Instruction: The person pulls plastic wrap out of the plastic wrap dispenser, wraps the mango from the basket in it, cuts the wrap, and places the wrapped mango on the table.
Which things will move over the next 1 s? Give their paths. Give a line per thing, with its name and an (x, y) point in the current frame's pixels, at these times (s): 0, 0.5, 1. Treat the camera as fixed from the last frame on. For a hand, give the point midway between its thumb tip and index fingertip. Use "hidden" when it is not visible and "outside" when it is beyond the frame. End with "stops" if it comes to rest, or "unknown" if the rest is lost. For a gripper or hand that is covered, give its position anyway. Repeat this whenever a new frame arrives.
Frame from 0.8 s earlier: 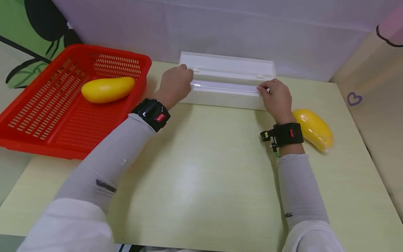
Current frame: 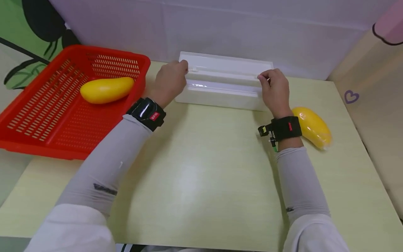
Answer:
left hand: (181, 75) (180, 67) (180, 58)
right hand: (254, 77) (258, 70) (261, 63)

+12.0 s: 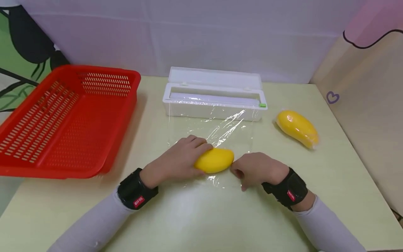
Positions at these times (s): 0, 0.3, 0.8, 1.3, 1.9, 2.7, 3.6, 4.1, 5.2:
yellow mango: hidden (212, 158) (211, 157) (211, 155) (212, 150) (210, 151) (210, 145) (211, 142) (210, 135)
clear plastic wrap sheet: hidden (212, 140) (211, 136) (212, 133) (212, 130) (212, 132) (211, 130) (212, 129) (211, 125)

